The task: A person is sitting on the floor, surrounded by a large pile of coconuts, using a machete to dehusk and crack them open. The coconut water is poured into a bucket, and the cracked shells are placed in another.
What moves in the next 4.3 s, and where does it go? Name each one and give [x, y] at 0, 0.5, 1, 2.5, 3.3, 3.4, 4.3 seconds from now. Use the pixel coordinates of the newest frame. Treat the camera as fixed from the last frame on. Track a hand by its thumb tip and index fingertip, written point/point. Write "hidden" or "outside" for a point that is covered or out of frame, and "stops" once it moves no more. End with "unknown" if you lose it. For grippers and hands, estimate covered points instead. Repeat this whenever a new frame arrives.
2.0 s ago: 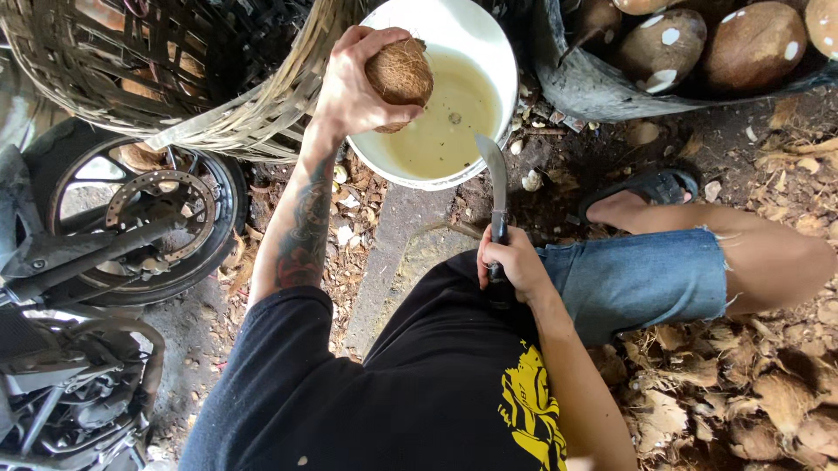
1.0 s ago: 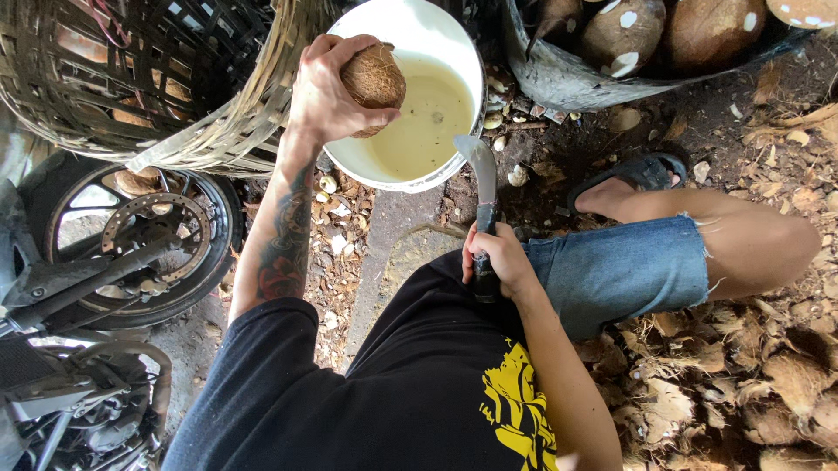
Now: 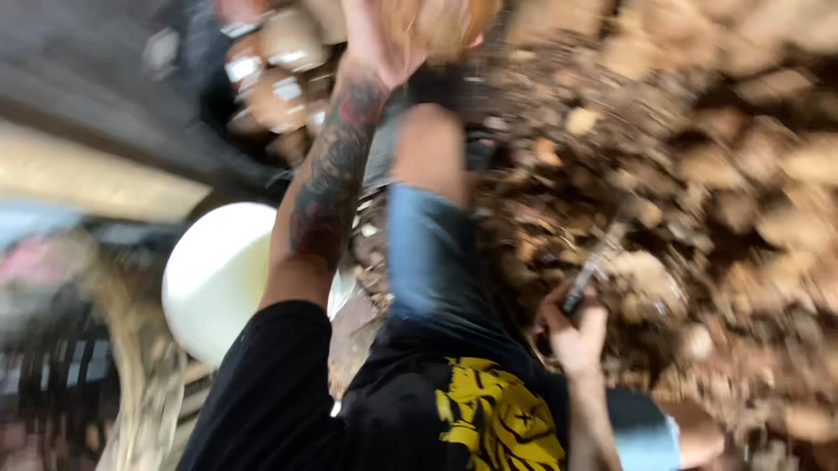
curved machete: [592, 266] [619, 304] [594, 299] [590, 301] [598, 300] [610, 298] [608, 297]
partly shelled coconut: [439, 20] [574, 225] [573, 227] [576, 213] [576, 226] [576, 225] [581, 230]
left hand: outside [556, 190]/[571, 210] [570, 202]/[575, 217] [571, 180]/[572, 194] [582, 192]/[582, 210] [588, 191]/[585, 209] [583, 216]/[576, 219]
right hand: [544, 313]/[541, 317] [567, 343]/[570, 345] [557, 335]/[556, 348] [561, 326]/[555, 341] [558, 339]/[554, 359] [566, 348]/[565, 360] [576, 328]/[580, 336]

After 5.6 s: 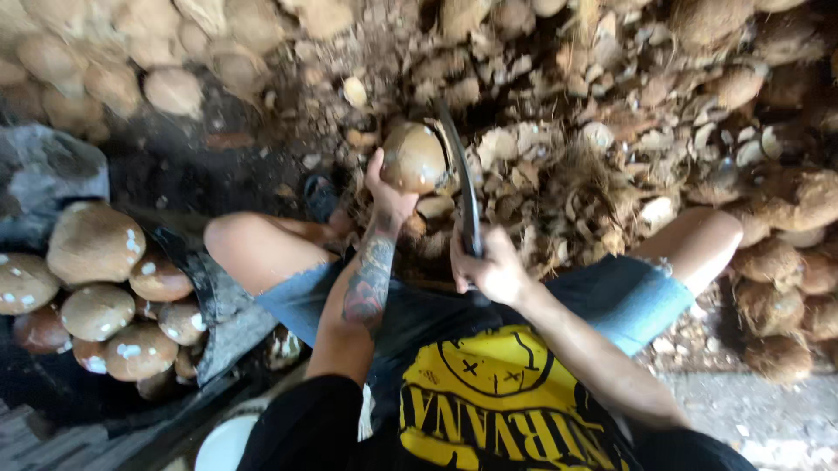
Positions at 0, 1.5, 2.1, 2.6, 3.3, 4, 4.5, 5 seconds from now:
curved machete: [466, 190] [521, 240] [479, 301] [443, 264] [457, 255] [453, 221] [450, 211] [455, 206]
partly shelled coconut: [415, 157] [418, 178] [424, 183] [420, 171] [414, 172] [410, 178] [410, 170] [423, 165]
left hand: [380, 152]/[403, 140] [392, 156]/[411, 157] [397, 164]/[413, 163] [394, 155]/[407, 157] [381, 160]/[398, 154] [376, 163]/[397, 158] [373, 162]/[396, 156] [392, 147]/[413, 147]
right hand: [455, 272]/[463, 277] [489, 276]/[489, 284] [466, 318]/[476, 298] [462, 306]/[481, 312] [471, 296]/[480, 287] [468, 277]/[473, 269] [464, 272]/[475, 270] [461, 275]/[468, 284]

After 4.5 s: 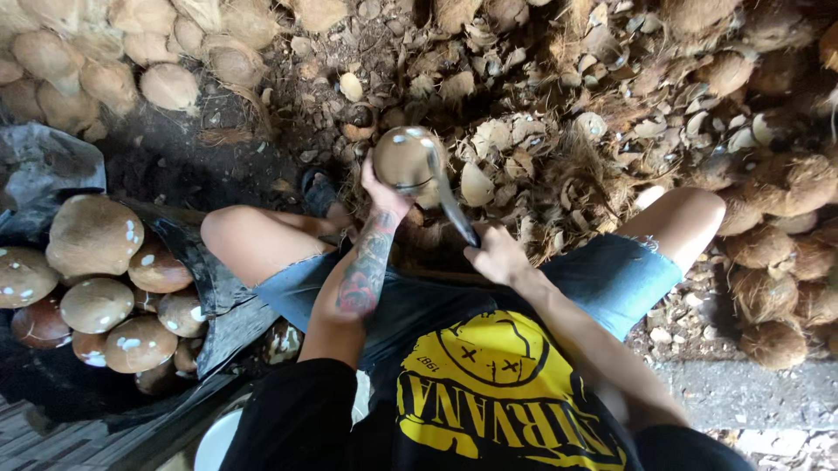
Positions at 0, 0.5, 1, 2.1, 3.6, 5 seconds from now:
curved machete: [449, 200] [453, 194] [466, 205] [528, 230] [560, 193] [486, 192]
partly shelled coconut: [409, 161] [421, 156] [425, 152] [423, 158] [434, 160] [424, 154]
left hand: [372, 154]/[394, 148] [391, 138]/[411, 138] [382, 139]/[406, 131] [393, 148]/[403, 148] [407, 137]/[436, 138] [393, 127]/[419, 136]
right hand: [464, 260]/[474, 258] [461, 261]/[468, 271] [461, 251]/[463, 258] [475, 271]/[477, 279] [505, 260]/[505, 261] [489, 252]/[496, 252]

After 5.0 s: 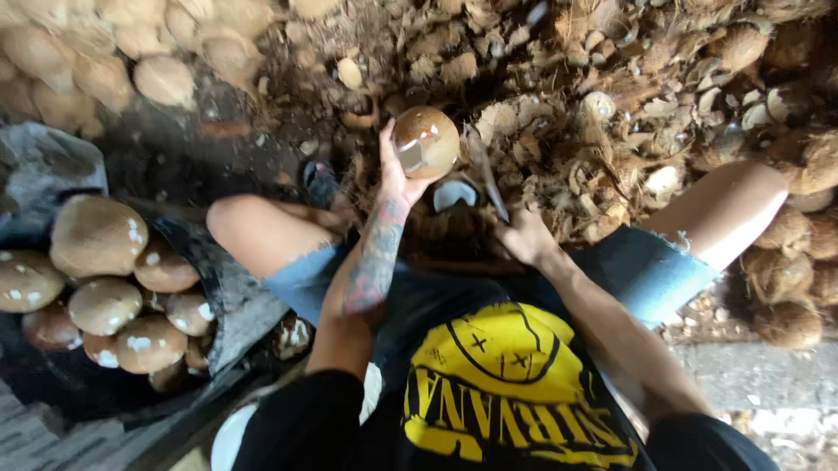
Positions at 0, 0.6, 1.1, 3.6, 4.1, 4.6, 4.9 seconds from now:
curved machete: [490, 181] [487, 183] [464, 204] [538, 171] [536, 183] [559, 199] [551, 227]
broken piece of white coconut meat: [454, 195] [454, 195] [454, 195] [454, 195] [454, 195] [454, 195] [473, 193]
left hand: [394, 114]/[420, 123] [386, 123]/[425, 123] [411, 133]/[434, 140] unknown
right hand: [494, 242]/[501, 241] [491, 247]/[498, 241] [494, 258]/[496, 232] [541, 209]/[545, 219] [541, 216]/[547, 229] [507, 239]/[505, 225] [525, 257]/[517, 249]

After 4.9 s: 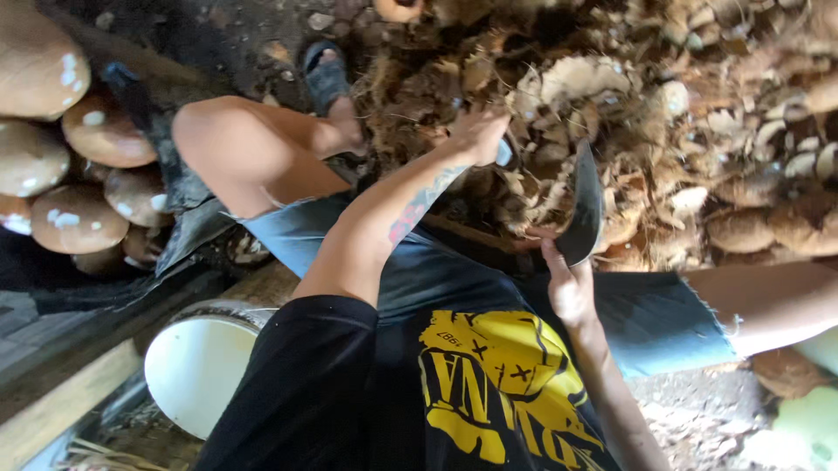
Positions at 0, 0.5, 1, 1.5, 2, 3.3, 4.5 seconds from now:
curved machete: [581, 222] [592, 213] [583, 216] [582, 198] [544, 168] [535, 145] [555, 152]
broken piece of white coconut meat: [501, 152] [499, 131] [540, 140] [580, 92] [590, 117] [556, 106] [571, 128]
left hand: [491, 147]/[506, 119] [486, 104]/[483, 98] [534, 125]/[537, 108] [564, 61]/[610, 76] [589, 100]/[581, 126] [569, 83]/[565, 110] [531, 75]/[567, 92]
right hand: [542, 245]/[535, 234] [572, 244]/[575, 229] [581, 256]/[588, 201] [570, 227]/[579, 211] [536, 205]/[543, 180] [508, 207]/[530, 171] [550, 191]/[564, 167]

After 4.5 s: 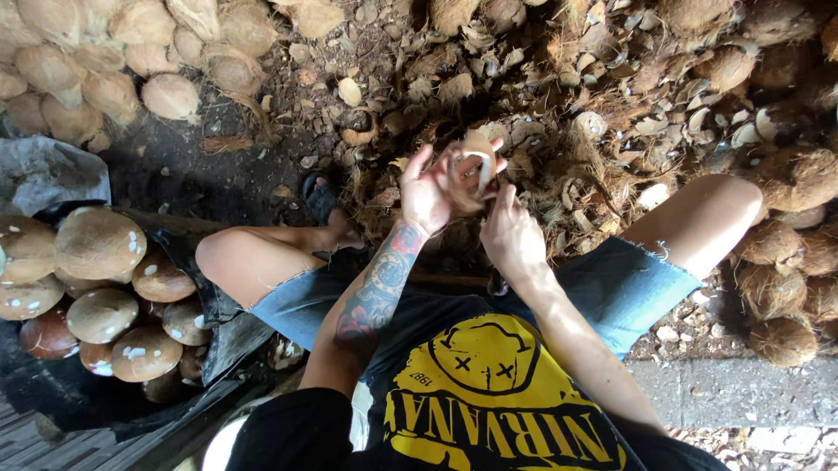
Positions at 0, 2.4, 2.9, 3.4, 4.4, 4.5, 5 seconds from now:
curved machete: [495, 194] [504, 213] [550, 212] [542, 213] [548, 185] [552, 177] [484, 215]
hairy brown coconut: hidden hidden hidden hidden [448, 119] [432, 154] [432, 193]
right hand: [503, 225]/[508, 203] [504, 240]/[503, 257] [534, 228]/[536, 237] [525, 230]/[524, 240] [515, 244]/[514, 238] [523, 238]/[521, 233] [489, 264]/[495, 270]

